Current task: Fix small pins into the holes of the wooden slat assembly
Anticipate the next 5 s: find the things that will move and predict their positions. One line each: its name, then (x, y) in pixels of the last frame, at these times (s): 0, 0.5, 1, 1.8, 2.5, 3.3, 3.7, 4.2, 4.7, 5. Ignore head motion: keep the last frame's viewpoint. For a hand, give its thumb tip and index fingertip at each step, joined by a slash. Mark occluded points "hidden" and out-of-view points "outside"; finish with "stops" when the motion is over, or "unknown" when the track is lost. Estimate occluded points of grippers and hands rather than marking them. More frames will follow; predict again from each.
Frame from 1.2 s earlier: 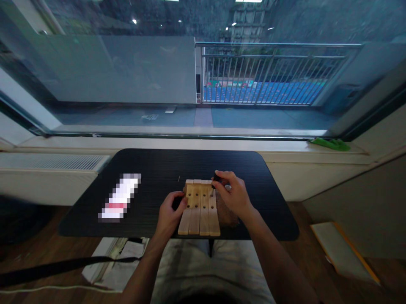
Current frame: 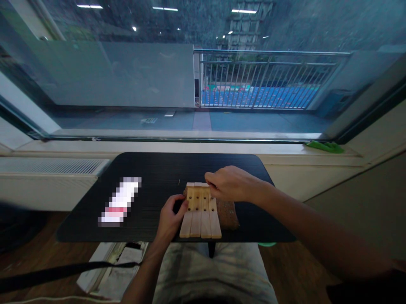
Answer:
right hand: (210, 187)/(210, 187) (209, 189)/(208, 187) (210, 185)/(210, 184) (209, 184)/(211, 183) (208, 186)/(212, 184) (201, 184)/(205, 181) (205, 186)/(198, 186) (199, 177)/(201, 184) (208, 175)/(209, 183) (213, 175)/(212, 183)

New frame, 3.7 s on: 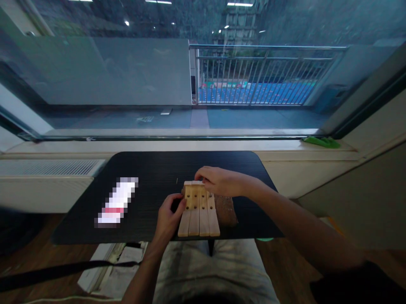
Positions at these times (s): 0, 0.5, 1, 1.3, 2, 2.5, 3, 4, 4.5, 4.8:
right hand: (204, 184)/(196, 184) (197, 175)/(199, 183) (207, 173)/(208, 181) (211, 173)/(211, 181) (207, 177)/(199, 175) (205, 177)/(205, 177) (205, 176)/(204, 178) (205, 174)/(206, 186) (208, 172)/(210, 183) (210, 175)/(211, 179)

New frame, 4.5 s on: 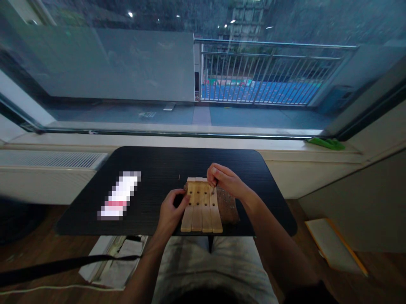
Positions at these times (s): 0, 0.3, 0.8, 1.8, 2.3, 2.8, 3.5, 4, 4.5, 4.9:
right hand: (210, 169)/(212, 180) (212, 172)/(213, 176) (210, 171)/(209, 177) (211, 170)/(208, 179) (210, 172)/(209, 180) (206, 174)/(204, 177) (213, 173)/(204, 177) (212, 172)/(204, 174) stops

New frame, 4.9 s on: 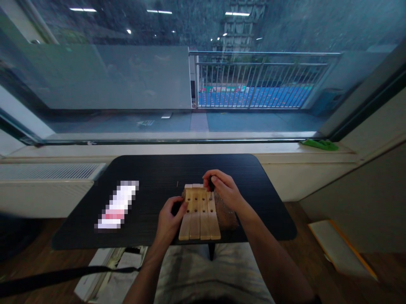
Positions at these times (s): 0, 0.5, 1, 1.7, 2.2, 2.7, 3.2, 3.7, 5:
left hand: (185, 203)/(183, 200) (185, 203)/(183, 201) (185, 203)/(184, 201) (186, 203)/(184, 200) (186, 202)/(184, 200) (186, 202)/(184, 200) (185, 202)/(184, 200) (185, 203)/(184, 200) (191, 199)/(186, 185)

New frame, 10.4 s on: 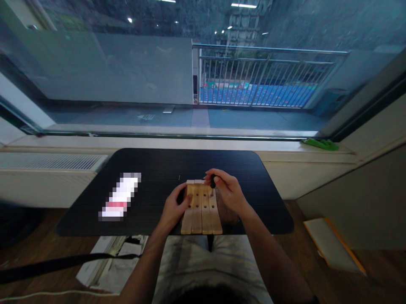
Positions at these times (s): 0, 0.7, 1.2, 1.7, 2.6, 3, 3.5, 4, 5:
left hand: (190, 195)/(188, 184) (190, 195)/(187, 185) (190, 195)/(188, 185) (191, 195)/(188, 185) (191, 194)/(189, 185) (191, 195)/(189, 185) (191, 195)/(189, 185) (191, 194)/(189, 185) (181, 193)/(186, 181)

